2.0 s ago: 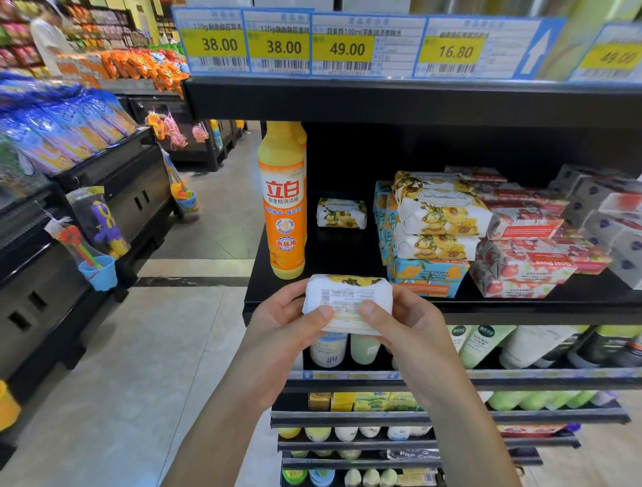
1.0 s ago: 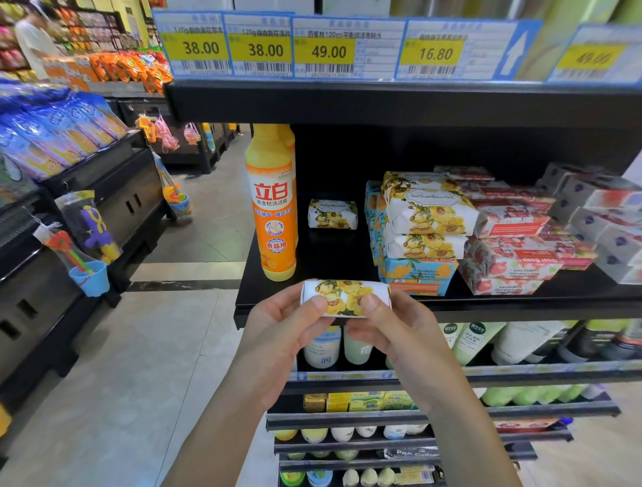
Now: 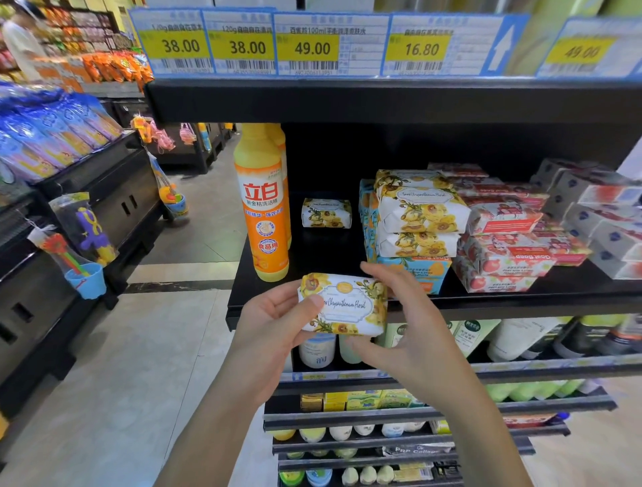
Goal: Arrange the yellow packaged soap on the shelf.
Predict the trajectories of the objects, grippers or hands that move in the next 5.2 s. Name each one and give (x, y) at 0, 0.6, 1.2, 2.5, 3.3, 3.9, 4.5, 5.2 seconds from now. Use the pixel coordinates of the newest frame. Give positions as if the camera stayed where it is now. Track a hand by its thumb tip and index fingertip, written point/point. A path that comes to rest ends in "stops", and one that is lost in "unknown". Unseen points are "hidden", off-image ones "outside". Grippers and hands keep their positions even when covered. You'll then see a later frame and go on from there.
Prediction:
yellow floral wrapped soap: (343, 304) (435, 312) (522, 237) (514, 236) stops
yellow floral wrapped soap: (326, 213) (326, 213) (326, 213) (326, 213) (314, 213) (315, 236) (319, 252) (317, 291)
left hand: (318, 300)/(323, 284) (365, 291)/(373, 280) (372, 317)/(356, 275) (308, 331)/(311, 299) (274, 320)/(276, 290) (275, 326)/(275, 297) (276, 324)/(274, 295) (271, 296)/(270, 274)
right hand: (347, 340)/(357, 268) (424, 346)/(430, 278) (517, 262)/(522, 209) (320, 277)/(315, 233) (309, 227)/(323, 193) (307, 254)/(327, 227) (310, 268)/(340, 235) (316, 326)/(331, 270)

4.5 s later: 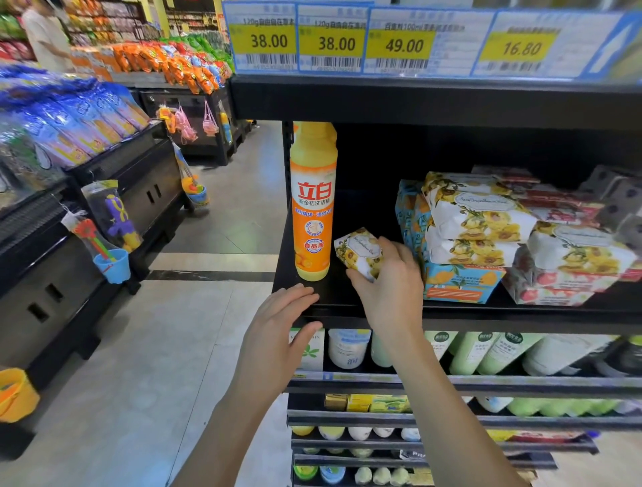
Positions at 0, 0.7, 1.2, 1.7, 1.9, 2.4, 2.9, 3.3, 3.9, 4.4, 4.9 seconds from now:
yellow floral wrapped soap: (361, 253) (365, 294) (398, 304) (421, 310) (421, 310) (434, 310) (440, 318) (443, 321) (444, 325) (454, 321) (455, 325)
left hand: (316, 324)/(315, 294) (320, 296)/(317, 274) (379, 302)/(377, 287) (404, 316)/(387, 286) (406, 317)/(390, 287) (408, 307)/(408, 298) (408, 320)/(397, 290) (419, 312)/(404, 295) (428, 331)/(408, 299) (446, 343)/(412, 293) (449, 323)/(426, 310)
right hand: (352, 269)/(383, 236) (363, 329)/(380, 273) (402, 339)/(423, 266) (443, 318)/(432, 291) (442, 321)/(432, 289) (450, 330)/(446, 289) (477, 328)/(446, 302) (470, 356)/(461, 290) (476, 335)/(452, 295) (474, 339)/(459, 299) (464, 351)/(462, 296)

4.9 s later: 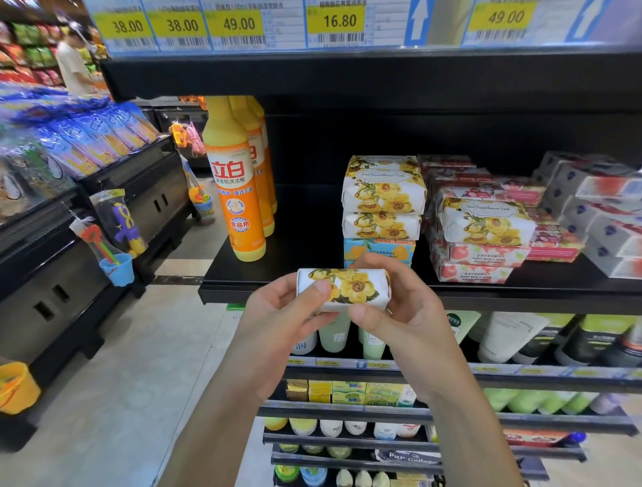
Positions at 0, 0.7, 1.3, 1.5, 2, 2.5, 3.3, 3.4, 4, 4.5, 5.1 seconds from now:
yellow floral wrapped soap: (343, 289) (343, 292) (325, 291) (306, 283) (275, 257) (280, 252) (288, 232) (288, 224) (292, 208) (304, 209) (304, 209)
left hand: (332, 285)/(330, 281) (323, 290)/(315, 262) (306, 291)/(305, 269) (289, 283)/(288, 260) (255, 274)/(254, 245) (259, 304)/(250, 275) (260, 302)/(250, 272) (261, 303)/(251, 272) (260, 303)/(251, 273) (262, 306)/(252, 276) (265, 309)/(254, 277)
right hand: (347, 313)/(358, 265) (346, 317)/(362, 269) (328, 323)/(342, 251) (295, 320)/(304, 251) (267, 278)/(276, 220) (280, 264)/(287, 221) (305, 246)/(295, 223) (310, 235)/(299, 211) (307, 226)/(300, 197) (344, 187)/(348, 155) (374, 213)/(413, 159)

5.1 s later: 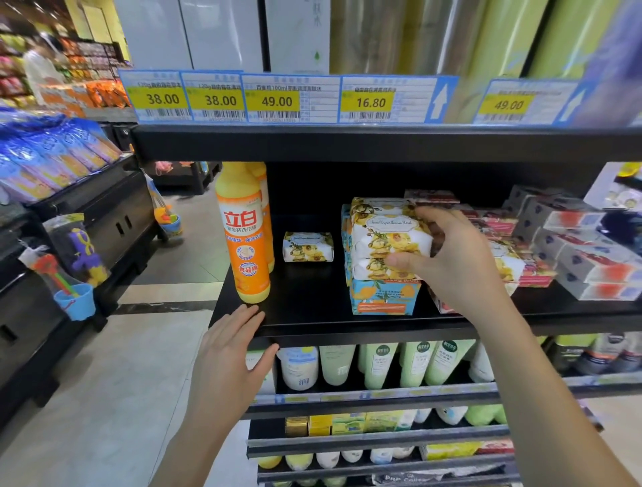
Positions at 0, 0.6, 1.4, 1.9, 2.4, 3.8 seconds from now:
yellow floral wrapped soap: (391, 235) (446, 239) (436, 253) (324, 291) (300, 303) (300, 263)
yellow floral wrapped soap: (381, 268) (387, 259) (367, 270) (248, 331) (231, 345) (246, 339)
left hand: (275, 351)/(260, 319) (387, 279)/(358, 230) (370, 288)/(341, 245) (254, 356)/(218, 313) (231, 371)/(200, 329) (253, 366)/(217, 320)
right hand: (386, 257)/(415, 205) (432, 261)/(475, 207) (426, 277)/(464, 221) (317, 315)/(349, 252) (298, 321)/(328, 273) (264, 312)/(275, 274)

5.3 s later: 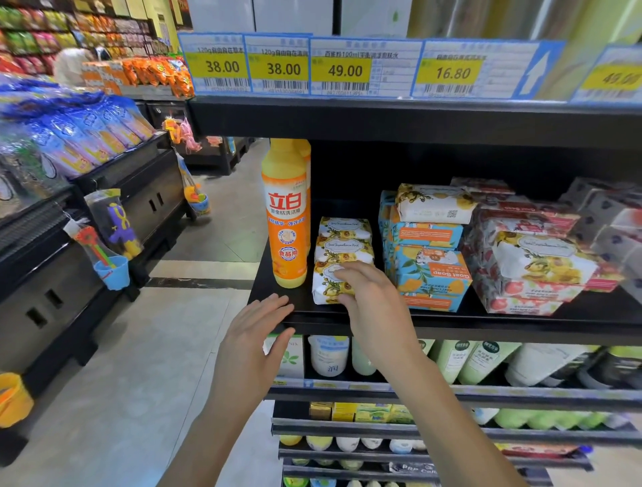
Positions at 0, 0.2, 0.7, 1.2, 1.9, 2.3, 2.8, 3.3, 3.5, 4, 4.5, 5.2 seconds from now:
yellow floral wrapped soap: (542, 258) (542, 258) (542, 251) (544, 260) (527, 263) (515, 257) (455, 225) (349, 204) (342, 209) (343, 219) stops
yellow floral wrapped soap: (434, 204) (434, 204) (434, 204) (434, 204) (438, 204) (426, 204) (369, 278) (344, 284) (339, 290) (336, 290) (343, 289) (345, 246)
left hand: (289, 334)/(289, 305) (290, 333)/(290, 305) (288, 337)/(289, 310) (286, 336)/(286, 307) (443, 226)/(403, 167) (428, 224)/(395, 183) (372, 308)/(339, 253) (344, 315)/(313, 261) (339, 322)/(307, 267) (335, 320)/(306, 268) (348, 317)/(318, 260) (311, 332)/(294, 295)
right hand: (344, 297)/(337, 270) (350, 284)/(349, 259) (503, 267)/(550, 225) (521, 277)/(566, 229) (506, 285)/(556, 232) (497, 278)/(547, 224) (435, 247)/(470, 205) (333, 221)/(359, 194) (332, 230)/(354, 199) (335, 228)/(347, 194) (343, 319)/(320, 261) (342, 268)/(345, 241)

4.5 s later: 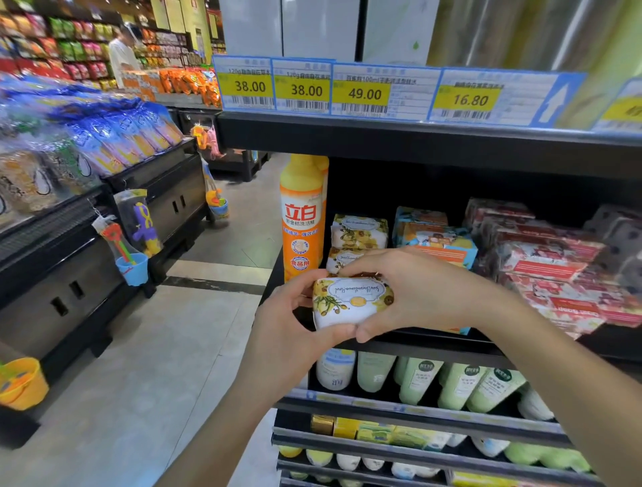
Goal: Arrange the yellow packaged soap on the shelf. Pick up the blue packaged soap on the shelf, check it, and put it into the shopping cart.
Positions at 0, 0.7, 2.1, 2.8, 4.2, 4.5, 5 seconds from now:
yellow floral wrapped soap: (352, 302) (357, 259) stops
blue and orange goat soap box: (438, 245) hidden (438, 244) (456, 286) (617, 313) (623, 322) (613, 331)
left hand: (356, 331)/(330, 272) (318, 343)/(304, 305) (316, 345)/(301, 313) (375, 321)/(377, 297) (568, 310)/(534, 282) (574, 320)/(535, 300) (560, 331)/(527, 308)
right hand: (350, 332)/(332, 273) (353, 281)/(357, 254) (435, 260)/(449, 221) (451, 317)/(479, 252) (614, 324)/(603, 280) (614, 343)/(621, 293) (613, 345)/(591, 303)

